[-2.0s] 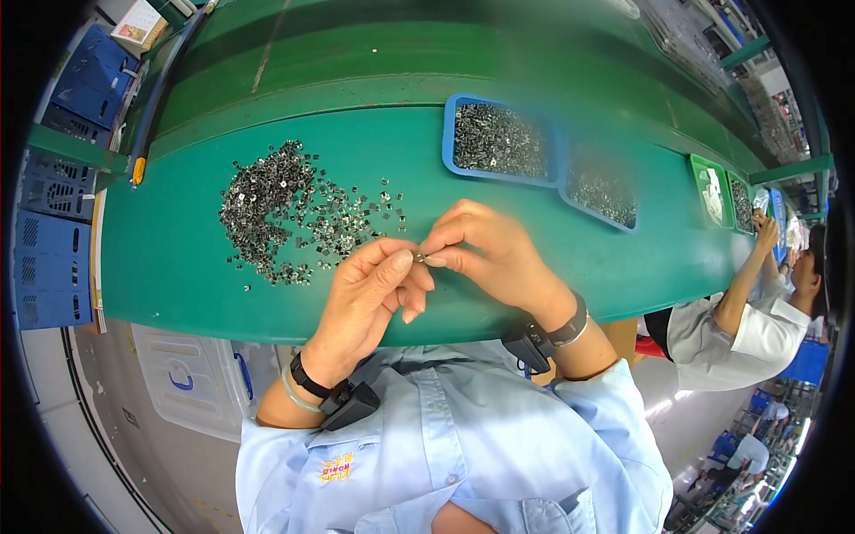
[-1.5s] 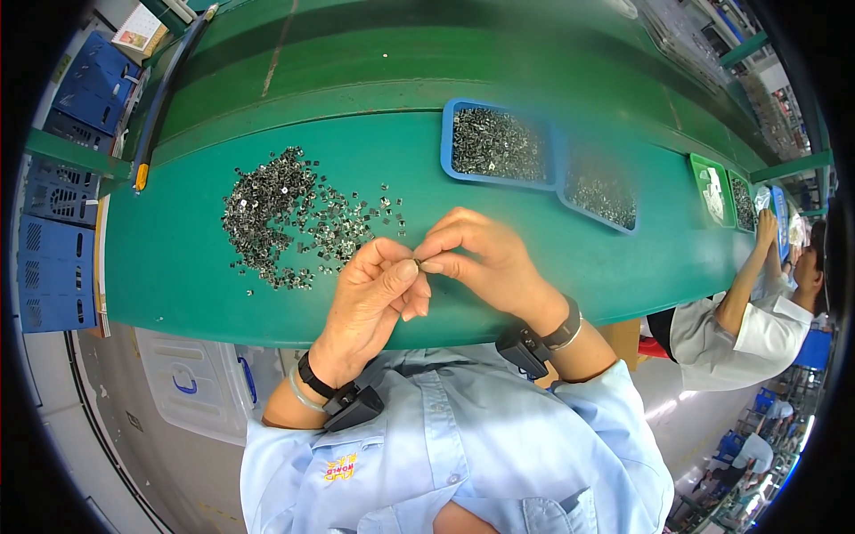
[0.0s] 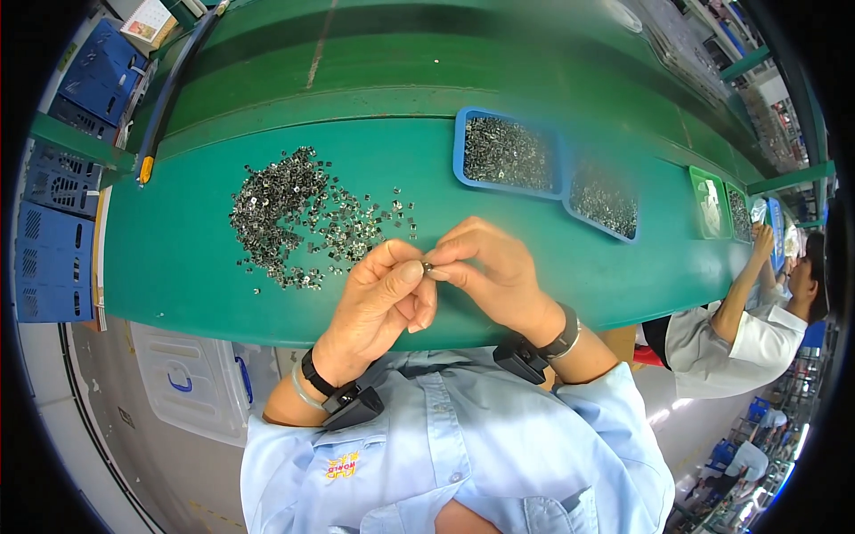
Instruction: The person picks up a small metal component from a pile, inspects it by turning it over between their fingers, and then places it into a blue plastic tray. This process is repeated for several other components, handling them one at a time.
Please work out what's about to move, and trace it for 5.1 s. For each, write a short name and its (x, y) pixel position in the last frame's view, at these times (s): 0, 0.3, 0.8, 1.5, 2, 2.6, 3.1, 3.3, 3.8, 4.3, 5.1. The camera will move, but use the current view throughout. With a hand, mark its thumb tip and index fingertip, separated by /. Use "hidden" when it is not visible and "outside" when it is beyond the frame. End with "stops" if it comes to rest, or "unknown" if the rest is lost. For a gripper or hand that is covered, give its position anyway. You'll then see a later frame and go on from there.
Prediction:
small metal component: hidden hidden hidden hidden hidden (412, 203) (413, 251) (417, 250) (419, 253) (421, 258) (426, 263)
left hand: (407, 263)/(421, 263) (405, 267)/(418, 268) (411, 259)/(420, 268) (416, 268)/(425, 265) (421, 265)/(429, 265) (381, 265)/(392, 261) (401, 250)/(415, 248) (401, 251)/(419, 251) (402, 249)/(422, 248) (406, 256)/(425, 253) (413, 262)/(421, 266)
right hand: (432, 275)/(436, 263) (431, 273)/(436, 261) (432, 271)/(436, 263) (436, 278)/(435, 267) (437, 272)/(438, 264) (425, 208)/(423, 195) (421, 260)/(417, 244) (425, 261)/(421, 240) (432, 262)/(428, 244) (433, 262)/(434, 248) (430, 274)/(432, 259)

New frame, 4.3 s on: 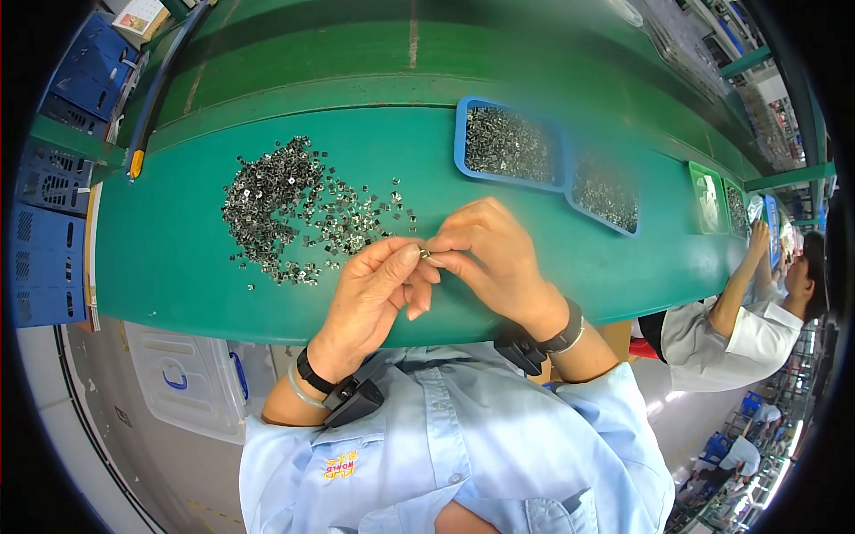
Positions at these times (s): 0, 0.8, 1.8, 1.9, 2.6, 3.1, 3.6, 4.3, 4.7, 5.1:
small metal component: (423, 252) (429, 258) (428, 270) (428, 270) (425, 260) (425, 262) (423, 258) (428, 252) hidden hidden
left hand: (407, 251)/(427, 247) (416, 257)/(423, 261) (411, 263)/(421, 269) (409, 263)/(419, 270) (409, 255)/(423, 259) (408, 260)/(422, 258) (401, 249)/(413, 264) (409, 249)/(421, 251) (402, 255)/(415, 252) (383, 250)/(397, 247)
right hand: (435, 257)/(437, 242) (433, 270)/(435, 254) (436, 273)/(437, 263) (436, 274)/(436, 262) (433, 269)/(438, 254) (430, 271)/(432, 258) (430, 263)/(433, 252) (432, 261)/(438, 249) (473, 158)/(474, 147) (403, 186)/(404, 174)

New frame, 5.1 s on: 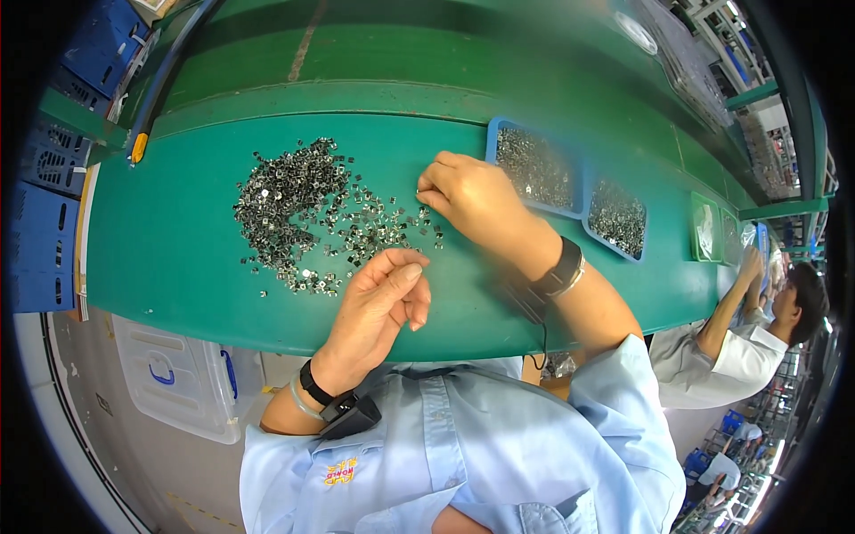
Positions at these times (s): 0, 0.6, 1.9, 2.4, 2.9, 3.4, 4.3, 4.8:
small metal component: (418, 195) (454, 269) (465, 281) (470, 282) (478, 276) (478, 288) (491, 260) hidden
left hand: (411, 265)/(424, 263) (439, 269)/(449, 264) (453, 279)/(464, 280) (460, 279)/(465, 284) (465, 272)/(469, 276) (462, 279)/(471, 286) (454, 268)/(467, 282) (392, 274)/(405, 279)
right hand: (428, 200)/(431, 187) (458, 281)/(464, 264) (474, 287)/(477, 275) (475, 290)/(479, 280) (482, 282)/(487, 271) (482, 294)/(487, 279) (494, 268)/(498, 264) (476, 236)/(471, 221)

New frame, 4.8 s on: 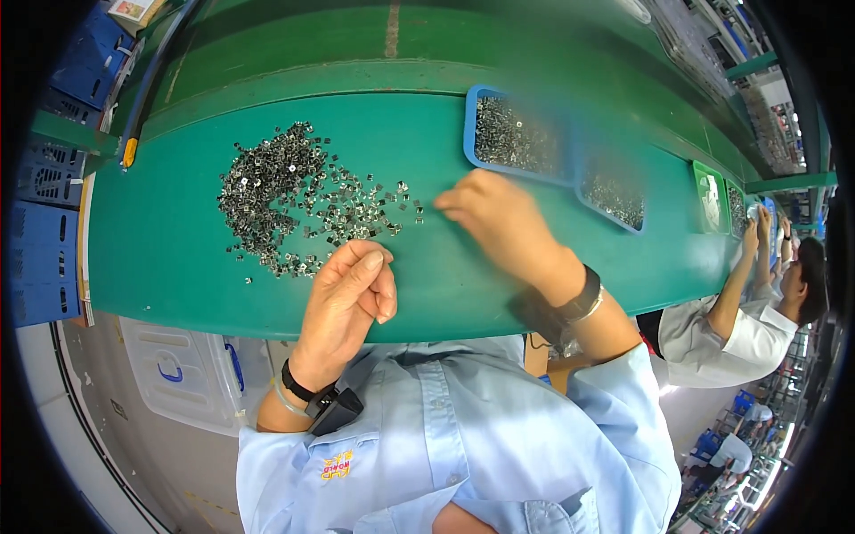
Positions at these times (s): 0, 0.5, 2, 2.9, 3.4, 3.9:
small metal component: (417, 203) (425, 243) (451, 241) (457, 256) (453, 247) (452, 246)
left hand: (369, 253)/(384, 258) (405, 245)/(420, 244) (436, 238)/(444, 247) (440, 247)/(448, 254) (443, 243)/(448, 251) (439, 249)/(443, 255)
right hand: (459, 210)/(453, 195) (438, 249)/(436, 233) (455, 251)/(461, 239) (462, 263)/(467, 252) (458, 256)/(465, 244) (457, 257)/(461, 246)

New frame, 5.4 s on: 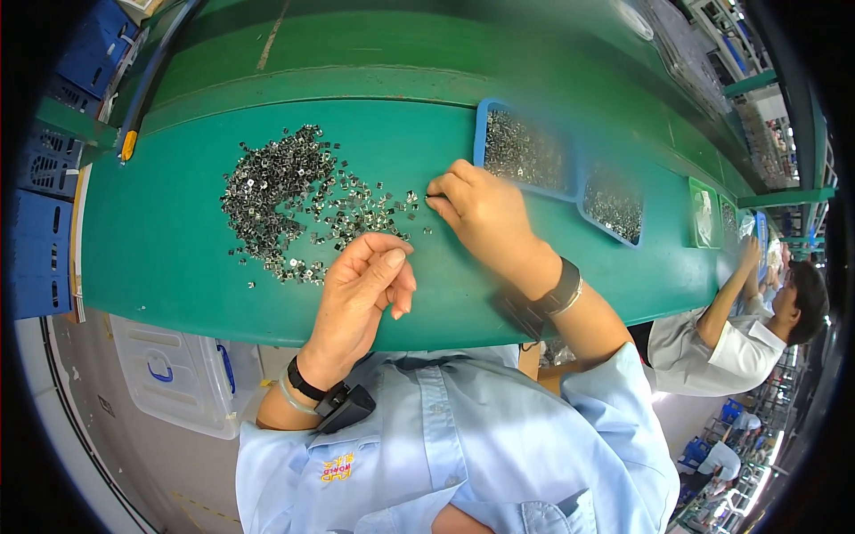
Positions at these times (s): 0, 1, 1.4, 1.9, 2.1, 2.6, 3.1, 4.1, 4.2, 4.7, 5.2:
small metal component: (429, 196) (462, 261) (461, 266) (478, 265) (476, 271) (468, 276) (470, 275) hidden hidden hidden hidden
small metal component: hidden hidden hidden hidden hidden hidden hidden (410, 196) (408, 198) (449, 253) (463, 253)
left hand: (396, 252)/(408, 251) (446, 256)/(457, 263) (450, 259)/(454, 272) (462, 258)/(468, 270) (460, 263)/(468, 274) (454, 265)/(455, 277) (459, 269)/(464, 271) (406, 272)/(417, 272) (402, 269)/(414, 269) (433, 251)/(449, 255) (445, 246)/(462, 260)
right hand: (439, 203)/(440, 191) (470, 265)/(473, 254) (466, 274)/(471, 263) (479, 271)/(486, 257) (479, 276)/(485, 265) (473, 279)/(477, 272) (474, 278)/(476, 271) (425, 201)/(425, 191) (421, 203)/(422, 192) (457, 263)/(455, 243) (468, 262)/(475, 248)

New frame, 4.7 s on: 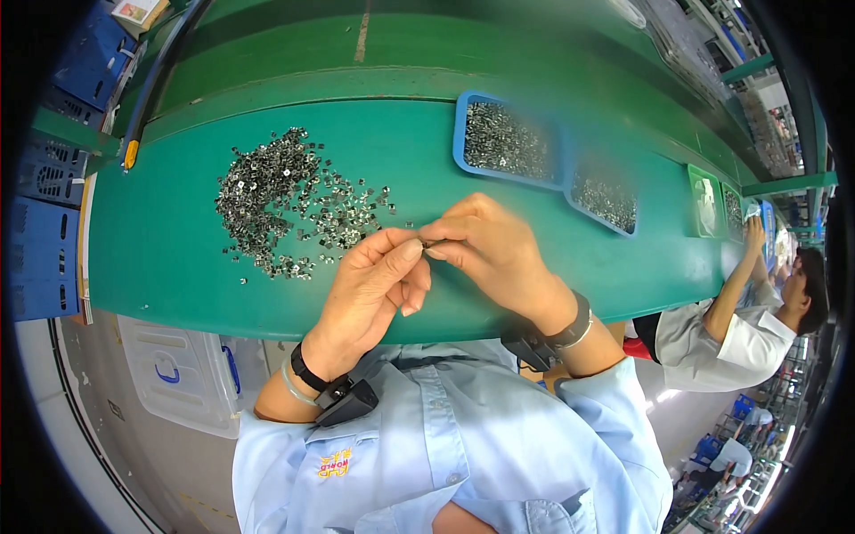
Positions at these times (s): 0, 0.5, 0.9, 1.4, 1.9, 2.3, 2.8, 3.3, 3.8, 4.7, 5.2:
small metal component: (426, 244) (440, 244) (435, 245) (441, 250) (446, 246) (448, 245) (449, 248) (441, 262) (436, 258) (444, 252) (451, 247)
left hand: (409, 242)/(427, 246) (420, 237)/(440, 251) (420, 244)/(433, 246) (426, 243)/(437, 248) (433, 243)/(439, 251) (438, 242)/(439, 251) (430, 245)/(439, 249) (424, 254)/(436, 255) (421, 249)/(426, 261) (427, 243)/(440, 248) (435, 234)/(446, 252)
right hand: (435, 255)/(430, 234) (448, 253)/(451, 239) (441, 255)/(446, 238) (445, 258)/(452, 244) (451, 253)/(451, 242) (449, 253)/(451, 241) (451, 255)/(456, 244) (445, 267)/(450, 258) (439, 266)/(444, 255) (447, 260)/(452, 248) (453, 251)/(453, 243)

